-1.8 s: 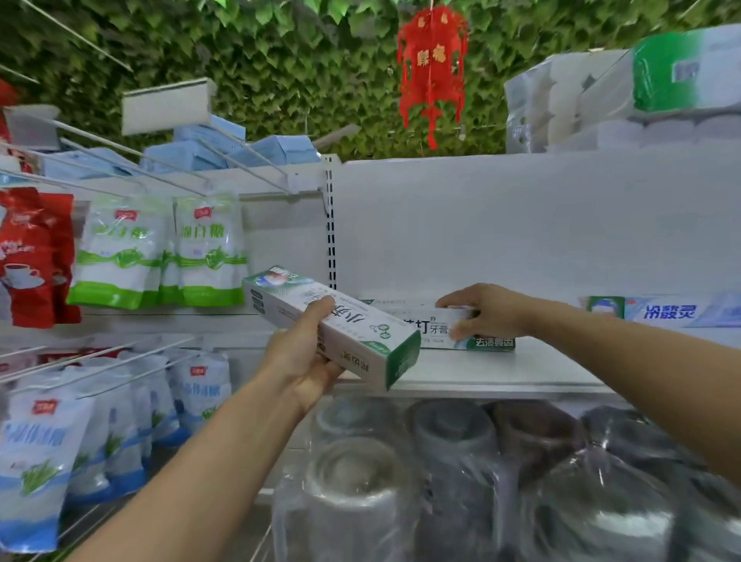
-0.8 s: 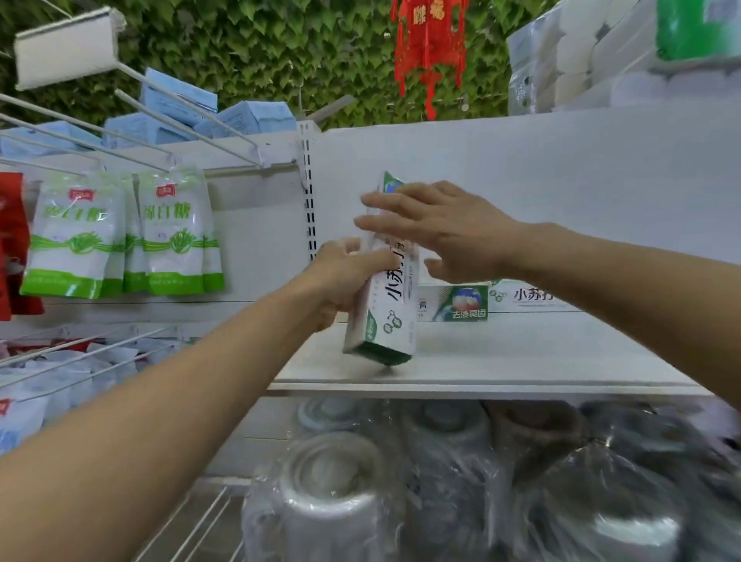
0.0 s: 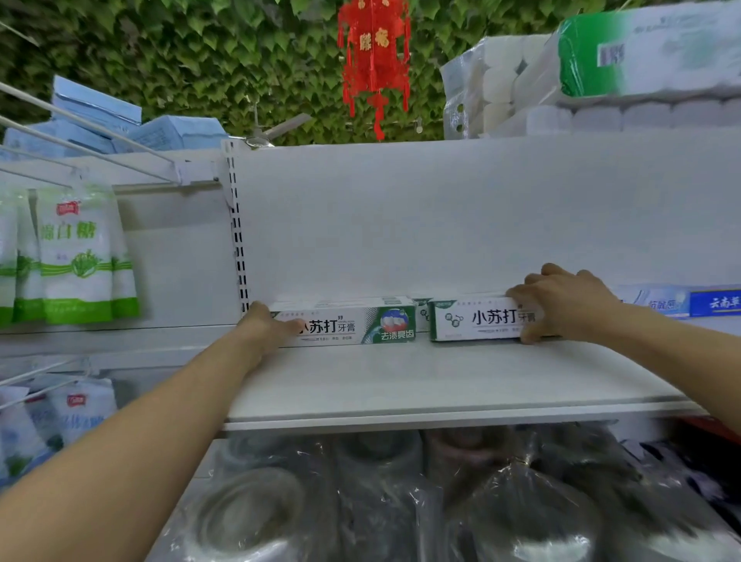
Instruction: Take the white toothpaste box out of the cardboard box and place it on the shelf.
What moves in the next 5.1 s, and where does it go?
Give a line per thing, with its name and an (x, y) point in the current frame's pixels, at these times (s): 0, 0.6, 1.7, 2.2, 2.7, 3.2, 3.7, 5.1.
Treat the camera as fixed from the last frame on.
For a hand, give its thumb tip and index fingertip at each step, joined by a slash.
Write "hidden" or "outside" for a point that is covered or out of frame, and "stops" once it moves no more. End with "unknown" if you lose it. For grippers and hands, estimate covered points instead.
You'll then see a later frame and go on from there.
white and green toothpaste box: (500, 317) (484, 319) (502, 319) stops
left hand: (303, 321)/(270, 314) (299, 327)/(273, 316) (211, 396)/(211, 360) outside outside outside outside outside
right hand: (516, 332)/(507, 303) (491, 320)/(491, 290) (353, 394)/(367, 353) outside outside outside outside outside

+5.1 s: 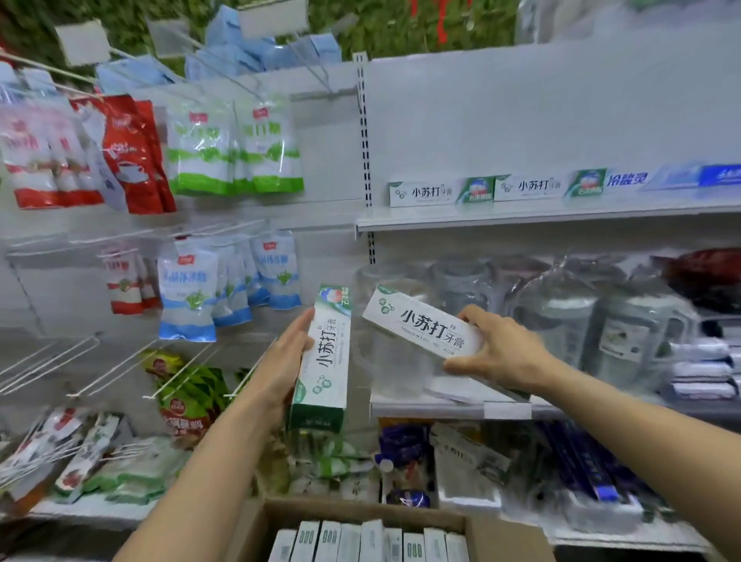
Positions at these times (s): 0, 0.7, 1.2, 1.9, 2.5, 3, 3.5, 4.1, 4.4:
white and green toothpaste box: (440, 336) (445, 182) (447, 191) (445, 186) (440, 195) (437, 201) (432, 201) (444, 194) (444, 194)
white and green toothpaste box: (323, 357) (324, 213) (359, 176) (401, 171) (493, 191) (581, 184) (552, 187) (563, 184) (563, 184)
left hand: (308, 336)/(316, 309) (329, 199)/(317, 169) (364, 166)/(362, 169) (404, 172)/(397, 156) (490, 183)/(488, 159) (418, 201)/(386, 193) (409, 198)/(386, 191) (424, 181)/(404, 168) (432, 193)/(424, 191)
right hand: (440, 367)/(456, 332) (460, 208)/(464, 169) (455, 205)/(447, 181) (440, 181)/(437, 122) (509, 192)/(494, 172) (595, 188)/(579, 173) (570, 185)/(558, 171) (562, 187)/(558, 168) (533, 201)/(535, 188)

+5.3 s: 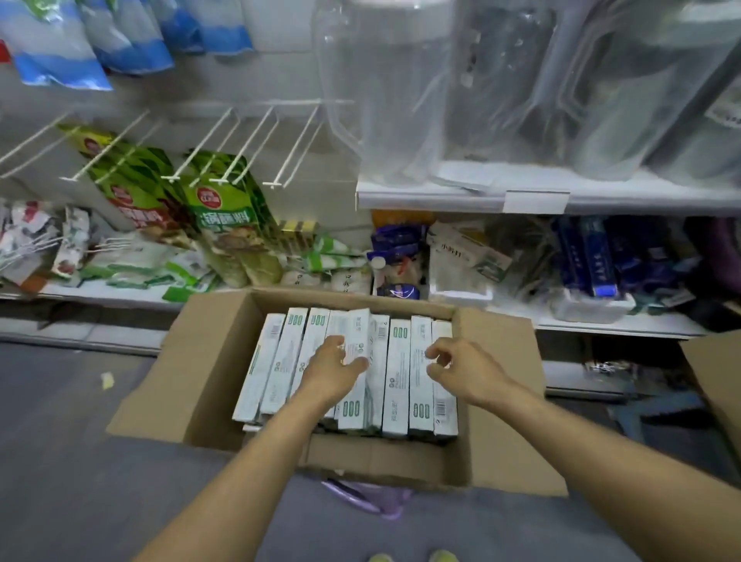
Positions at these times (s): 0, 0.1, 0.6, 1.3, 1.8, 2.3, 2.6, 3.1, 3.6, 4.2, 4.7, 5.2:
white and green toothpaste box: (377, 371) (377, 371) (377, 371) (377, 371) (377, 371) (383, 361) (376, 360) (368, 309) (387, 301) (329, 56) outside outside
white and green toothpaste box: (355, 369) (355, 369) (347, 370) (321, 374) (319, 372) (353, 366) (341, 367) (292, 348) (316, 320) (264, 176) outside outside
left hand: (365, 353)/(343, 338) (368, 374)/(338, 357) (346, 388)/(330, 383) (325, 392)/(315, 383) (324, 388)/(314, 384) (361, 375)/(355, 379) (346, 374)/(351, 382) (295, 346)/(277, 319) (361, 300)/(344, 281) (297, 72)/(291, 80) outside outside
right hand: (430, 366)/(425, 357) (425, 390)/(425, 382) (393, 414)/(393, 407) (374, 425)/(351, 383) (360, 390)/(351, 372) (399, 397)/(364, 359) (389, 387)/(358, 359) (366, 328)/(361, 299) (317, 226)/(340, 246) (390, 177)/(401, 77) outside outside

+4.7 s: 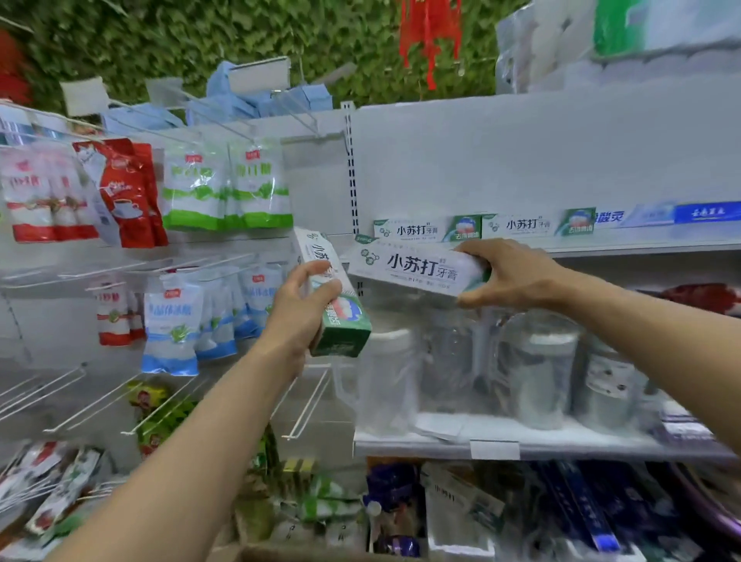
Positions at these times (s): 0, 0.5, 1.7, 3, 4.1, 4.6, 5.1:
white and green toothpaste box: (419, 267) (441, 228) (450, 223) (431, 233) stops
white and green toothpaste box: (331, 292) (367, 217) (435, 181) (540, 225) (548, 226) stops
left hand: (336, 280)/(332, 262) (369, 204)/(366, 189) (439, 194)/(412, 175) (434, 224)/(383, 212) (370, 386)/(366, 375) outside outside
right hand: (455, 301)/(450, 265) (465, 243)/(453, 218) (446, 170)/(448, 180) (557, 230)/(532, 206) (453, 392)/(444, 368) outside outside

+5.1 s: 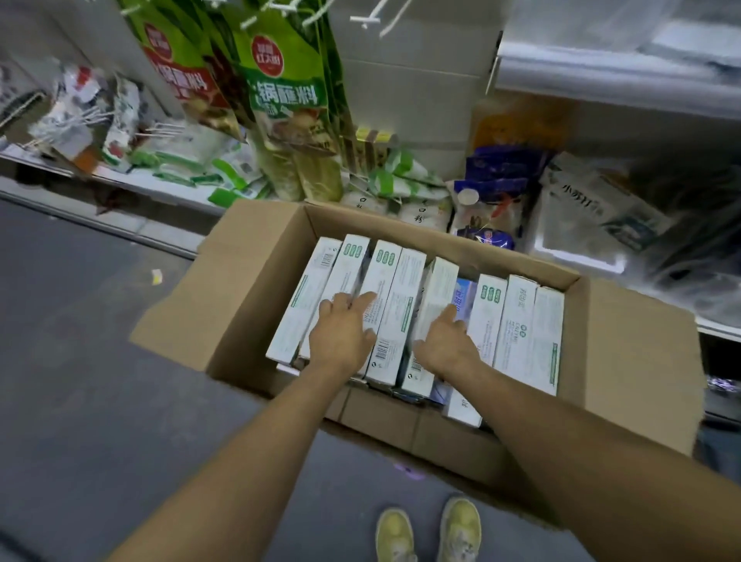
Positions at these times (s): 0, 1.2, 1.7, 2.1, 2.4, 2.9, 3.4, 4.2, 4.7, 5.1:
white and green toothpaste box: (430, 326) (473, 291) outside hidden hidden hidden hidden hidden hidden hidden
white and green toothpaste box: (370, 304) (379, 283) (486, 140) hidden hidden hidden hidden hidden hidden hidden
left hand: (365, 327)/(369, 290) (380, 301)/(370, 277) (543, 161)/(487, 139) unknown
right hand: (420, 341)/(453, 303) (486, 331)/(484, 295) outside unknown

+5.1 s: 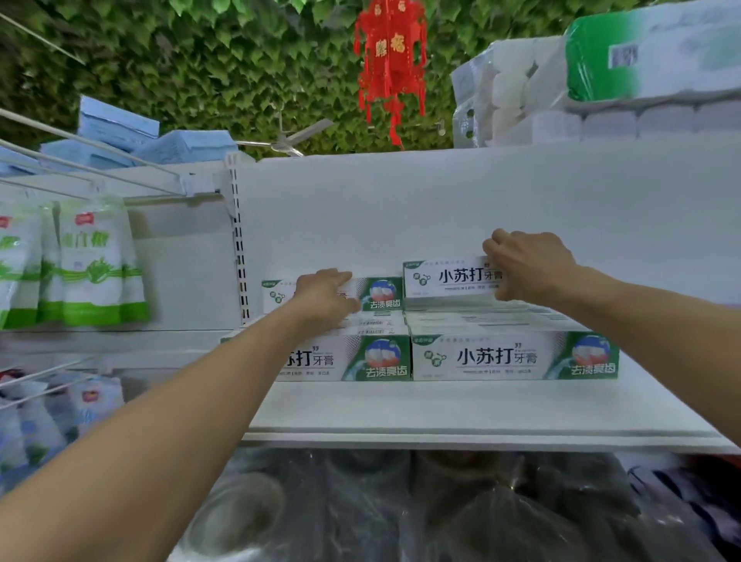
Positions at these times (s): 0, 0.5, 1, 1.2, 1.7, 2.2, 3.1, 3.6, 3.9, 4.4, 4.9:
white and green toothpaste box: (475, 278) (477, 291) stops
left hand: (357, 301)/(346, 268) (366, 307)/(346, 275) (356, 294)/(341, 268) (327, 315)/(323, 301) outside outside outside outside outside outside outside
right hand: (497, 284)/(497, 254) (503, 274)/(488, 273) (442, 279)/(447, 255) (415, 316)/(416, 293) outside outside outside outside outside outside outside

